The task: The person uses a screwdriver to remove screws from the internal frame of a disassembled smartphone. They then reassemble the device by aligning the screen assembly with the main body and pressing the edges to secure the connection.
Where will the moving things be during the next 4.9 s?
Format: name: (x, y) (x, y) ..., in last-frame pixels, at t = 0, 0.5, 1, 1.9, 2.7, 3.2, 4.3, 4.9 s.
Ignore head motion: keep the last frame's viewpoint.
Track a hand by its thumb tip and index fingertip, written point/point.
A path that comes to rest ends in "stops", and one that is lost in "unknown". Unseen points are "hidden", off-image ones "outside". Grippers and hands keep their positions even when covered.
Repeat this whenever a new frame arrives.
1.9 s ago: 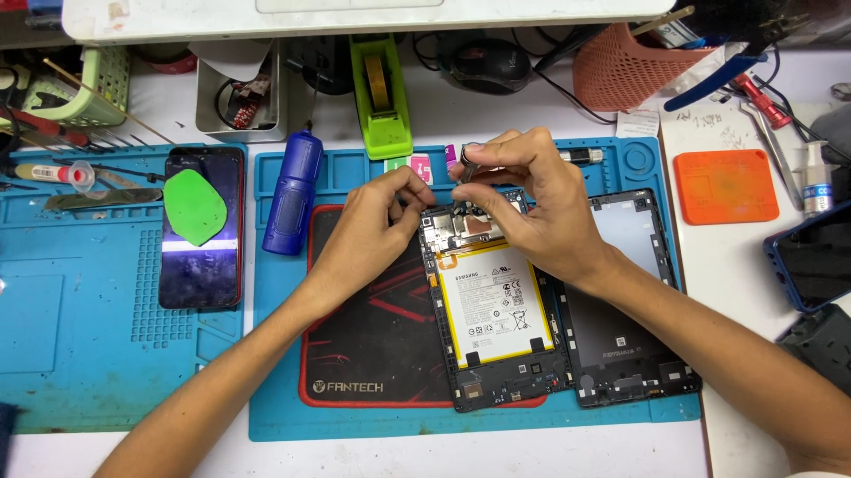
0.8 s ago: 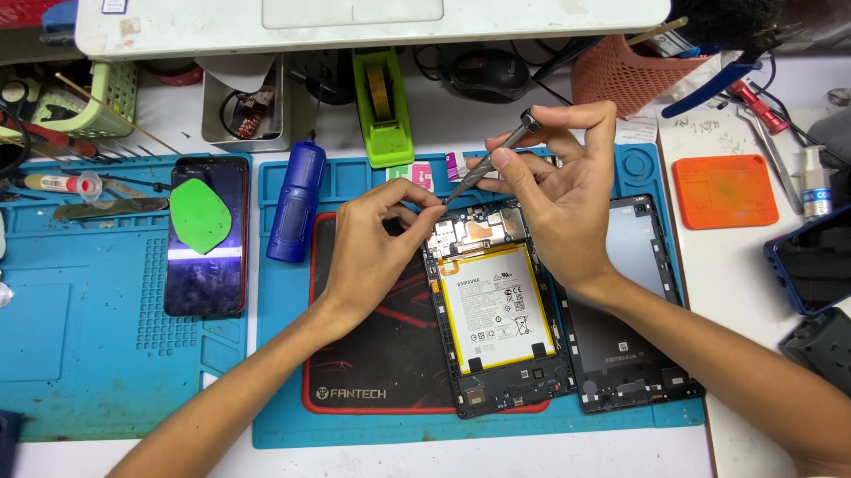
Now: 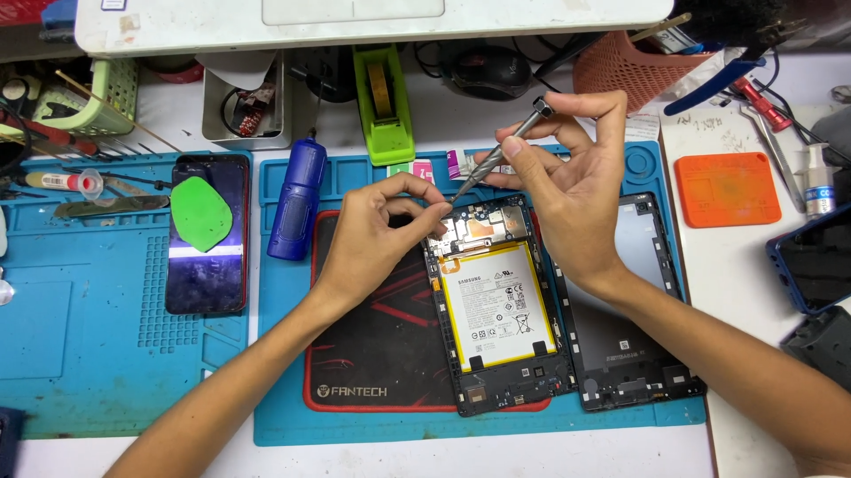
grey precision screwdriver: (500, 151) (504, 147) (511, 146) (503, 157) (417, 205) (411, 206) (424, 194) (461, 215)
left hand: (448, 207)/(443, 208) (434, 194)/(430, 196) (440, 201)/(423, 189) (425, 179)/(419, 163) (423, 224)/(433, 202) (422, 230)/(430, 197) (423, 207)/(430, 199) (443, 279)/(420, 221)
right hand: (508, 144)/(553, 109) (516, 137)/(561, 105) (528, 142)/(581, 118) (517, 154)/(561, 126) (418, 222)/(413, 203) (404, 230)/(406, 203) (433, 211)/(427, 184) (459, 279)/(451, 208)

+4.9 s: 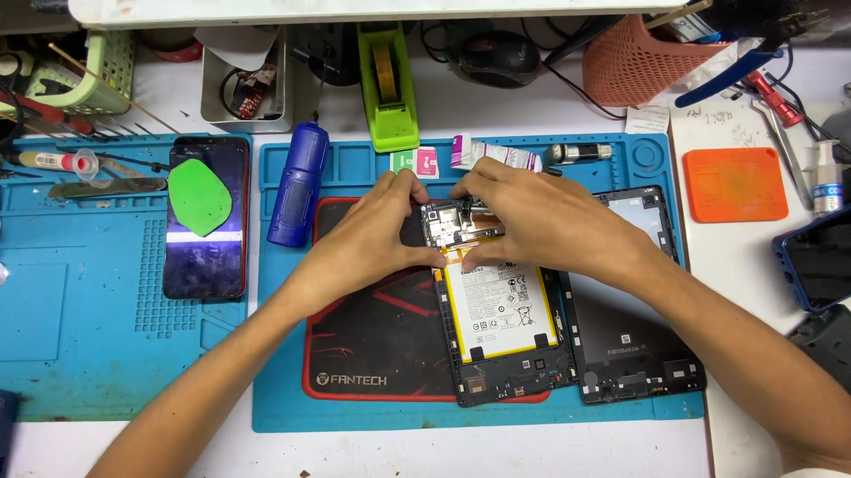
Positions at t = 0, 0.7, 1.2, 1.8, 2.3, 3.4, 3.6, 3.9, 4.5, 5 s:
grey precision screwdriver: (468, 204) (478, 218) (492, 212) (521, 199) (520, 198) (528, 196) (531, 196) (529, 155) (491, 153) (492, 143)
opened black tablet with exposed battery: (497, 300) (505, 315) (509, 328) (515, 342) (517, 343) (518, 334) (517, 332) (503, 326) (497, 323) (498, 320)
left hand: (448, 269)/(426, 210) (444, 270)/(423, 244) (469, 282)/(454, 264) (497, 285)/(489, 279) (495, 286)/(489, 283) (488, 273)/(478, 270) (484, 270)/(471, 269) (459, 252)/(453, 240) (436, 236)/(441, 230) (466, 220)/(460, 217)
right hand: (465, 270)/(459, 198) (481, 307)/(480, 205) (488, 298)/(492, 217) (480, 237)/(467, 238) (474, 244)/(463, 250) (484, 239)/(490, 238) (488, 238)/(504, 242) (481, 156)/(530, 181) (497, 129)/(500, 126) (498, 119)/(490, 107)

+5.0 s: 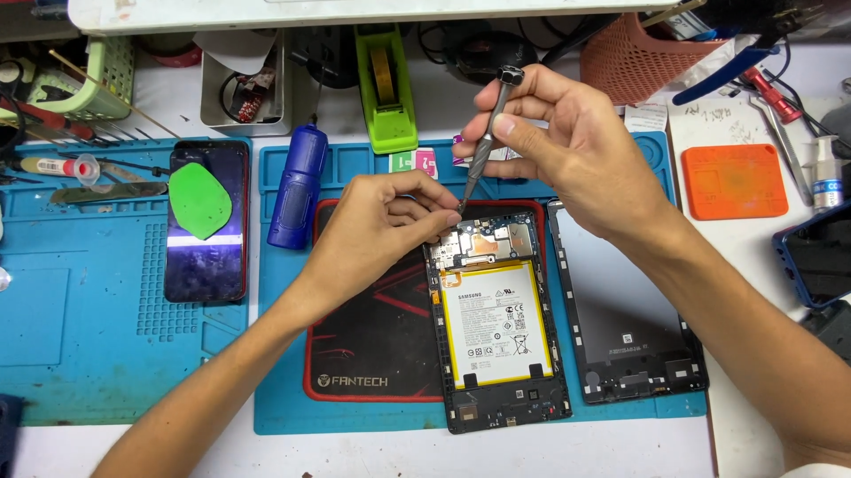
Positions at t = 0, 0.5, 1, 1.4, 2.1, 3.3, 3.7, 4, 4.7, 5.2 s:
grey precision screwdriver: (485, 142) (504, 111) (500, 120) (506, 116) (502, 117) (435, 240) (449, 256) (437, 253) (442, 252) (436, 220)
left hand: (461, 219)/(455, 216) (449, 199)/(444, 201) (454, 196)/(446, 199) (449, 192)/(441, 195) (449, 192)/(441, 195) (414, 232)/(412, 231) (410, 237)/(413, 227) (412, 236)/(413, 229) (411, 238)/(412, 229) (418, 238)/(422, 239)
right hand: (491, 118)/(483, 107) (522, 89)/(521, 75) (518, 98)/(522, 81) (526, 92)/(528, 74) (524, 95)/(527, 76) (446, 254)/(445, 238) (433, 271)/(455, 255) (431, 273)/(445, 246) (429, 267)/(443, 251) (437, 234)/(433, 206)

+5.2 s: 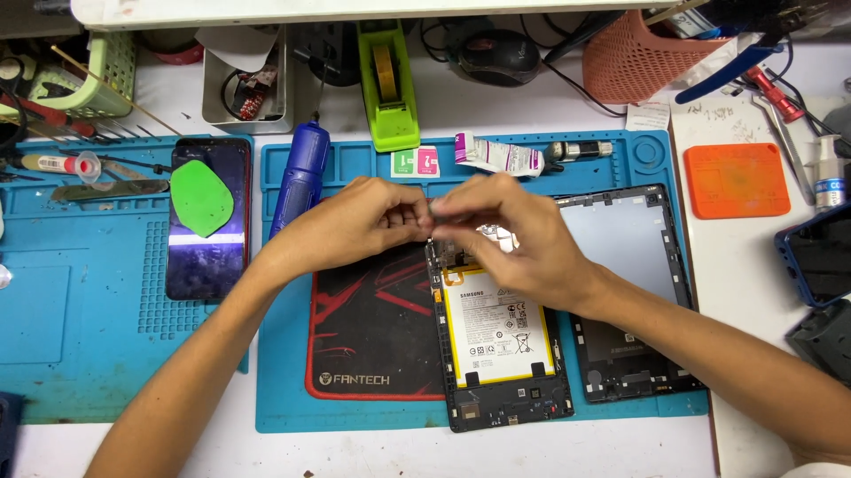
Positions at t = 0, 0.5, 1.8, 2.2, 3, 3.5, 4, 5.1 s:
grey precision screwdriver: (440, 218) (483, 168) (518, 154) (519, 151) (454, 223) (449, 221) (448, 229) (511, 202)
left hand: (421, 237)/(426, 237) (457, 227)/(447, 221) (442, 187)/(441, 190) (447, 188)/(448, 197) (421, 234)/(433, 226) (446, 289)/(446, 225) (467, 313)/(438, 228) (460, 313)/(435, 220)
right hand: (441, 233)/(438, 204) (486, 154)/(515, 118) (548, 151)/(623, 132) (545, 133)/(623, 109) (463, 235)/(466, 217) (447, 233)/(446, 220) (441, 241)/(447, 230) (499, 245)/(494, 206)

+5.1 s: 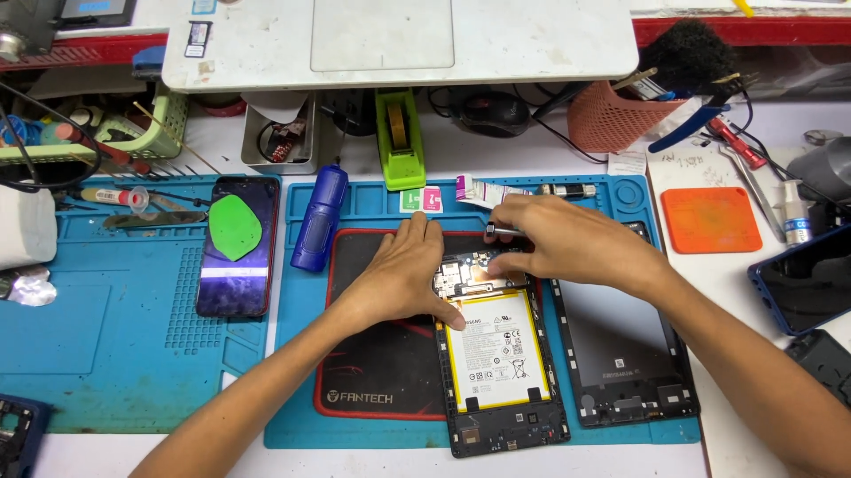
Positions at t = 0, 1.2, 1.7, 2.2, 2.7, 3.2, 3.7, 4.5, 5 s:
grey precision screwdriver: (504, 232) (509, 231) (524, 176) (516, 230) (507, 285) stops
opened black tablet with exposed battery: (499, 348) (496, 336) (463, 291) (445, 262) (437, 260) (429, 226) (433, 213) (457, 203) (461, 207)
left hand: (460, 335)/(439, 250) (465, 301)/(442, 256) (451, 323)/(483, 206) (500, 301)/(420, 180) (491, 282)/(406, 181) (412, 233)/(351, 164) (381, 224)/(358, 158) (400, 283)/(407, 191) (411, 284)/(405, 188)
right hand: (494, 269)/(490, 237) (505, 317)/(512, 240) (483, 247)/(505, 190) (522, 213)/(496, 164) (488, 225)/(487, 229) (496, 221)/(496, 226) (501, 202)/(495, 203) (518, 175)/(504, 174) (527, 182)/(526, 194)

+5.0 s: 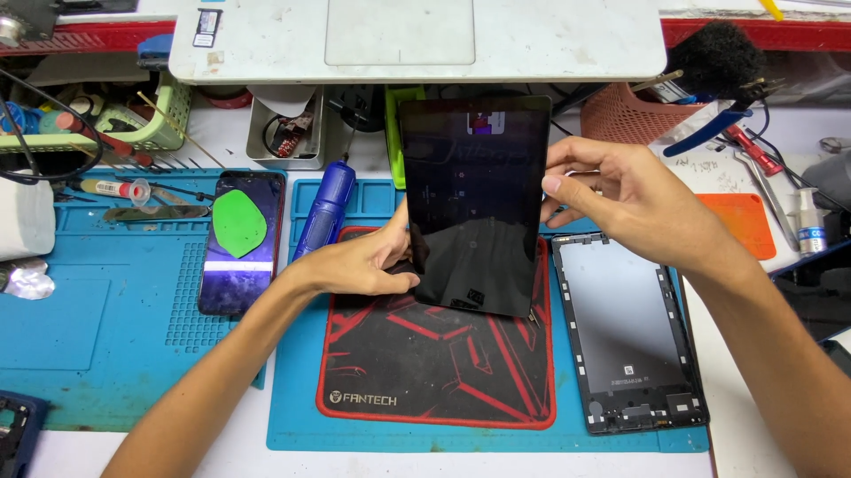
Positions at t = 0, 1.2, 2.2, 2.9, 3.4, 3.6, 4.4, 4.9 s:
opened black tablet with exposed battery: (475, 207) (472, 207) (452, 216) (444, 216) (430, 205) (431, 209) (433, 211) (433, 217)
left hand: (419, 283)/(414, 185) (485, 298)/(392, 149) (476, 250)/(348, 151) (429, 263)/(355, 167) (398, 253)/(347, 169) (396, 256)/(350, 173) (394, 255)/(357, 173) (457, 243)/(349, 163)
right hand: (544, 182)/(542, 194) (541, 190)/(536, 188) (523, 202)/(515, 186) (526, 192)/(513, 179) (488, 305)/(496, 147) (496, 308)/(496, 154) (494, 308)/(496, 152) (513, 234)/(488, 154)

